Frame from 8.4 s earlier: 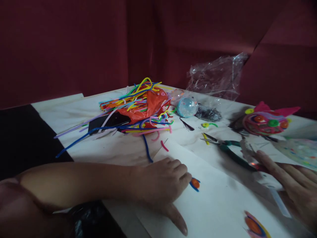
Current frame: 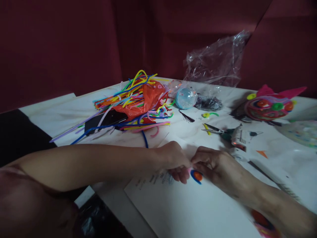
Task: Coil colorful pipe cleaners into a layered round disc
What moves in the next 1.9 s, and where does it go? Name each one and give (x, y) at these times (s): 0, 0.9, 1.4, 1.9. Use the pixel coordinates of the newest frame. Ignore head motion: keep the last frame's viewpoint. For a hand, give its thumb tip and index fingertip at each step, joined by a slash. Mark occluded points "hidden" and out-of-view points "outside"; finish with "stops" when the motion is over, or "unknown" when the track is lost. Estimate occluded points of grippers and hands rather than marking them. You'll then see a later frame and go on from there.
left hand: (190, 168)/(189, 173) (189, 181)/(189, 177) (192, 188)/(193, 173) (191, 182)/(191, 171)
right hand: (196, 162)/(189, 170) (198, 168)/(190, 177) (207, 174)/(198, 179) unknown

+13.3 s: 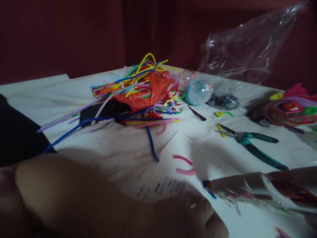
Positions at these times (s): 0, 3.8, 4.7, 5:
light pink pipe cleaner piece: (186, 172) (201, 182) (202, 184) hidden
left hand: (200, 234)/(195, 234) (200, 190)/(202, 188) (202, 195)/(200, 183) (204, 195)/(199, 183)

